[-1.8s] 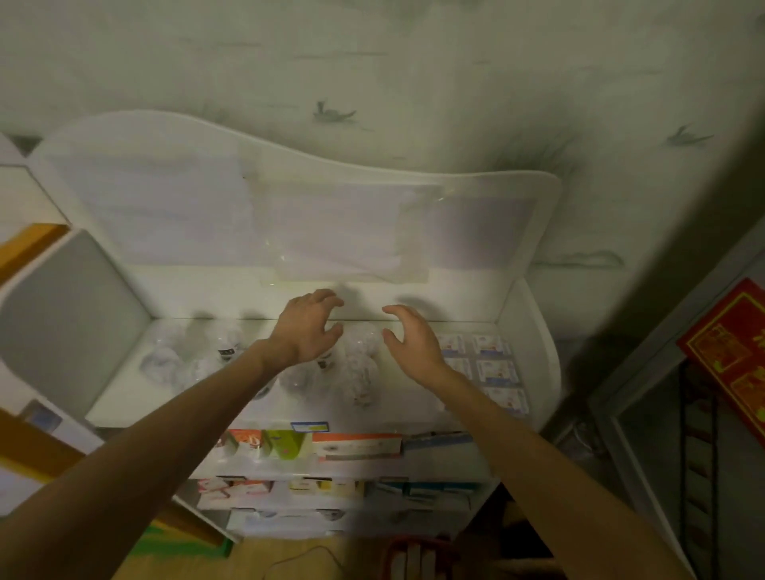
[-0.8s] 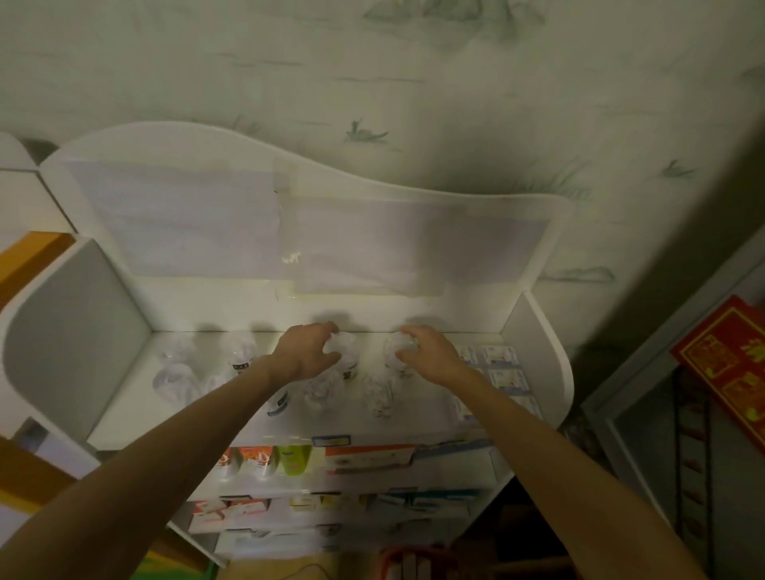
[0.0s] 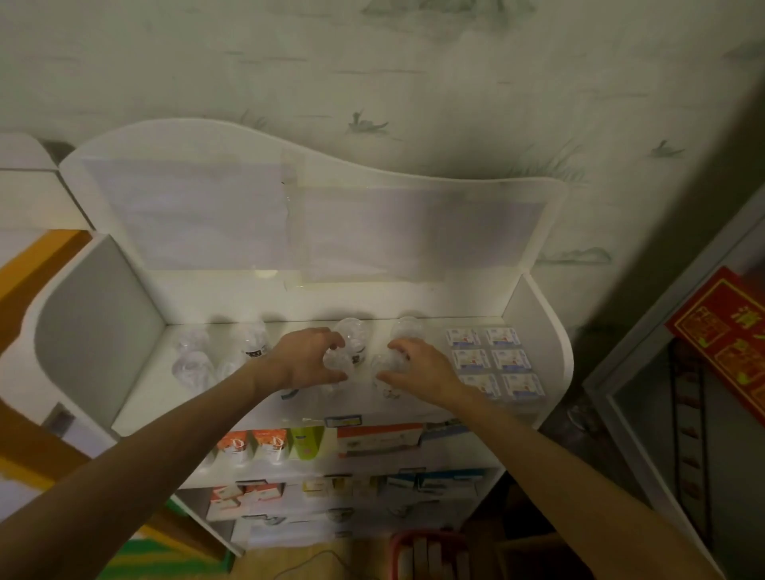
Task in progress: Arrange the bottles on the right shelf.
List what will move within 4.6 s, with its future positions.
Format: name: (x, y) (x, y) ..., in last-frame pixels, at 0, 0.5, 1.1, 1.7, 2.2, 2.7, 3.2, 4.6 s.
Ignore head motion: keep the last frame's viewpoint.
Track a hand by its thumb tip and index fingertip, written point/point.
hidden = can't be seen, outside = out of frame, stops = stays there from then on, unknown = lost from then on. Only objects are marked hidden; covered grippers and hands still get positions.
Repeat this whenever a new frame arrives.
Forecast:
clear plastic-wrapped bottle: (387, 374) (412, 375) (412, 377) hidden hidden (410, 383) stops
clear plastic-wrapped bottle: (335, 368) (340, 376) (341, 380) (345, 383) (354, 385) stops
left hand: (348, 372)/(343, 340) (360, 370)/(340, 352) (349, 368)/(339, 356) (347, 361)/(341, 360) (352, 357)/(333, 371) (335, 328)/(329, 311) (350, 334)/(343, 317) (335, 333)/(332, 325)
right hand: (379, 374)/(390, 344) (406, 380)/(406, 348) (404, 368)/(410, 344) (364, 386)/(370, 359) (354, 383)/(359, 360) (358, 330)/(361, 307) (355, 330)/(370, 319) (374, 337)/(374, 323)

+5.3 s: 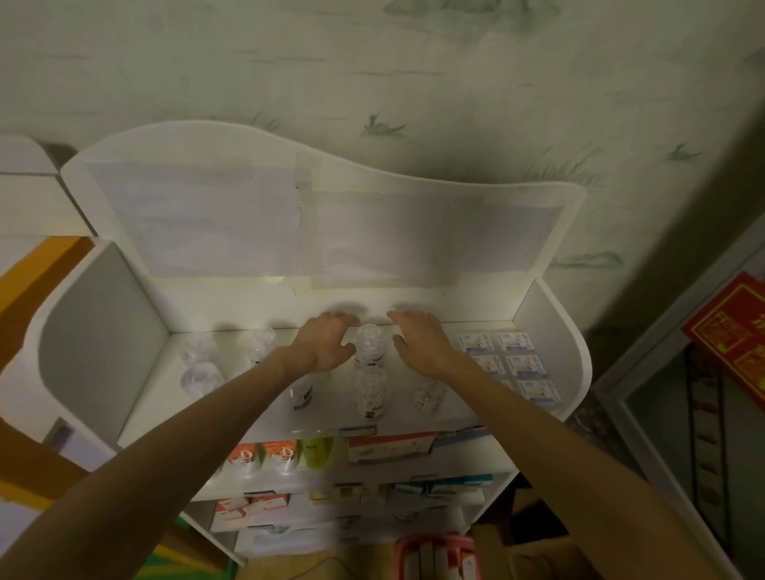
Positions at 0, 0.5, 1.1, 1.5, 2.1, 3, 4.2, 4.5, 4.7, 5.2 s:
left hand: (354, 345)/(356, 319) (406, 342)/(406, 323) (406, 346)/(404, 328) (411, 341)/(412, 327) (422, 375)/(417, 361) (387, 336)/(379, 315) (381, 335)/(370, 310) (316, 318)/(311, 307) (276, 345)/(272, 320) (259, 374)/(254, 350)
right hand: (398, 335)/(390, 316) (436, 342)/(441, 326) (431, 340)/(431, 329) (446, 334)/(448, 317) (439, 373)/(439, 362) (432, 340)/(434, 321) (417, 339)/(416, 318) (381, 335)/(379, 311) (337, 352)/(331, 324) (317, 366)/(309, 334)

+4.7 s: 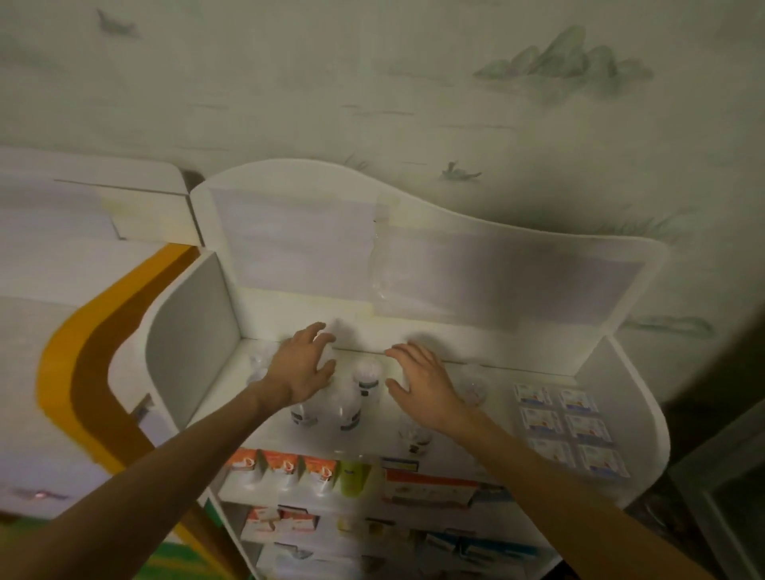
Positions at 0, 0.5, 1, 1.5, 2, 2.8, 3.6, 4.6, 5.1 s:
clear bottle with black label: (367, 378) (367, 378) (364, 372) (379, 353) (398, 340) (400, 347) (388, 359) (351, 363) (350, 369)
clear bottle with black label: (348, 409) (348, 409) (348, 409) (348, 404) (340, 349) (345, 378) (352, 416) stops
left hand: (334, 363)/(332, 339) (314, 388)/(313, 365) (322, 404)/(322, 371) (356, 408)/(348, 377) (335, 363)/(329, 337) (345, 386)/(344, 352) (346, 398)/(349, 367) (302, 384)/(303, 364) (306, 384)/(309, 367)
right hand: (390, 379)/(387, 351) (368, 390)/(364, 357) (357, 385)/(368, 354) (369, 363)/(392, 338) (386, 343)/(419, 321) (392, 351)/(412, 340) (372, 377)/(398, 341) (342, 381)/(357, 346) (346, 382)/(364, 346)

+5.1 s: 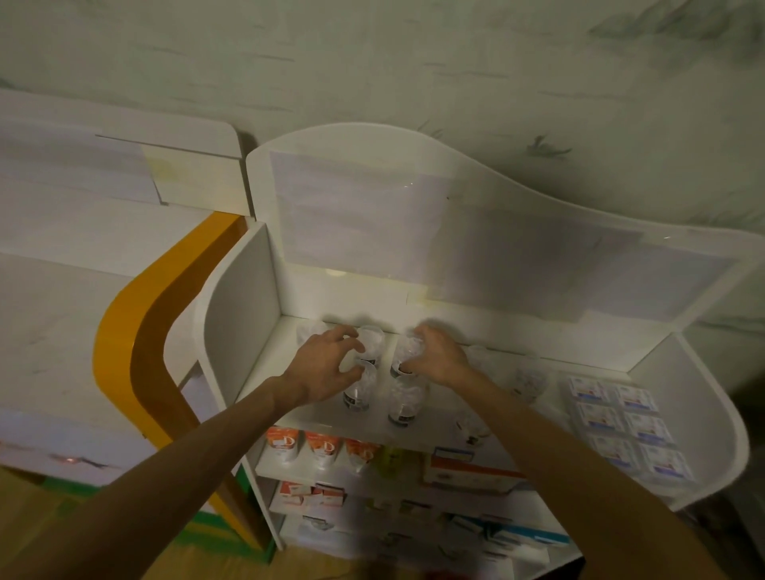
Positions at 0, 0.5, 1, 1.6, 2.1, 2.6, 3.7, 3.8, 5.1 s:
left hand: (364, 369)/(363, 351) (375, 373)/(375, 357) (412, 401)/(402, 377) (400, 362)/(396, 344) (399, 364)/(406, 345) (404, 372)/(400, 373) (354, 375)/(356, 350) (353, 383)/(355, 354) (379, 408)/(360, 374)
right hand: (400, 368)/(416, 331) (409, 353)/(435, 323) (432, 366)/(438, 345) (429, 366)/(435, 344) (423, 363)/(423, 343) (421, 376)/(425, 371) (393, 383)/(397, 362) (384, 392)/(390, 365) (403, 418)/(412, 396)

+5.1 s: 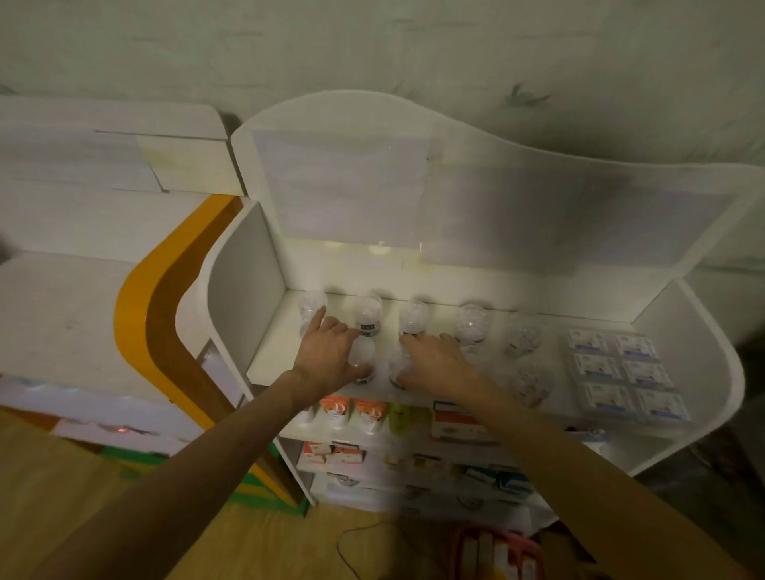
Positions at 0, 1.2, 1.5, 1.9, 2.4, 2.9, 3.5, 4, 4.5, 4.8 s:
clear bottle with black label: (313, 330) (313, 330) (313, 330) (307, 336) (317, 318) (310, 313) (303, 340) (303, 351) (295, 352) (293, 353)
left hand: (375, 366)/(357, 337) (358, 351)/(343, 317) (324, 336)/(320, 313) (315, 343)/(315, 315) (308, 307)/(307, 299) (294, 300)/(296, 288) (295, 334)/(296, 316) (296, 326)/(295, 319) (290, 335)/(295, 321) (290, 318)/(290, 290)
right hand: (398, 374)/(407, 355) (393, 372)/(410, 325) (362, 363)/(376, 326) (331, 362)/(347, 324) (318, 344)/(344, 309) (316, 327)/(338, 300) (301, 363)/(317, 318) (312, 362)/(319, 327) (311, 352)/(315, 330) (328, 326)/(324, 304)

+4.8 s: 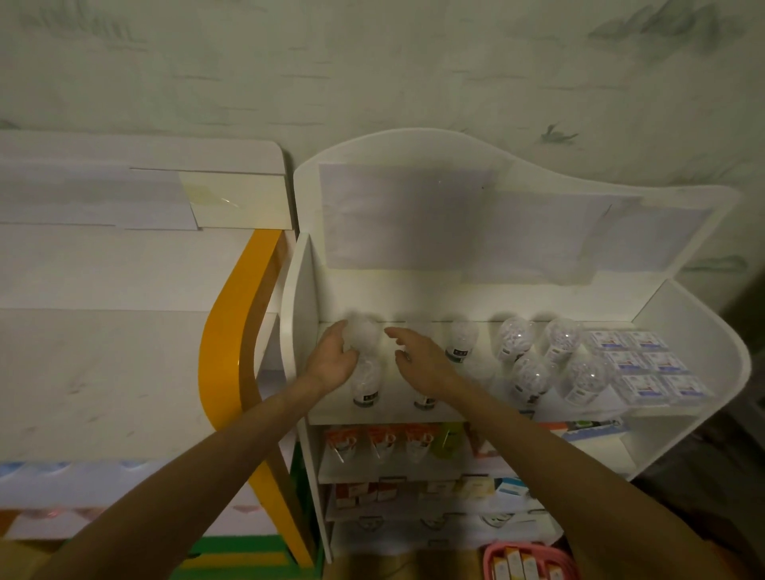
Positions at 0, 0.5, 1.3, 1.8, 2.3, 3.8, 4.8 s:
clear bottle with black label: (417, 332) (417, 332) (417, 332) (417, 332) (417, 332) (417, 332) (393, 341)
clear bottle with black label: (367, 381) (367, 381) (367, 381) (364, 383) (353, 386) (348, 386) (347, 389)
left hand: (356, 348)/(347, 320) (356, 349)/(357, 322) (361, 346)/(363, 326) (358, 365)/(355, 345) (342, 354)/(335, 326) (333, 365)/(330, 349) (360, 345)/(354, 324)
right hand: (399, 351)/(387, 330) (394, 354)/(382, 329) (388, 354)/(383, 325) (372, 360)/(377, 363) (379, 338)/(379, 334) (361, 363)/(376, 380) (396, 348)/(390, 324)

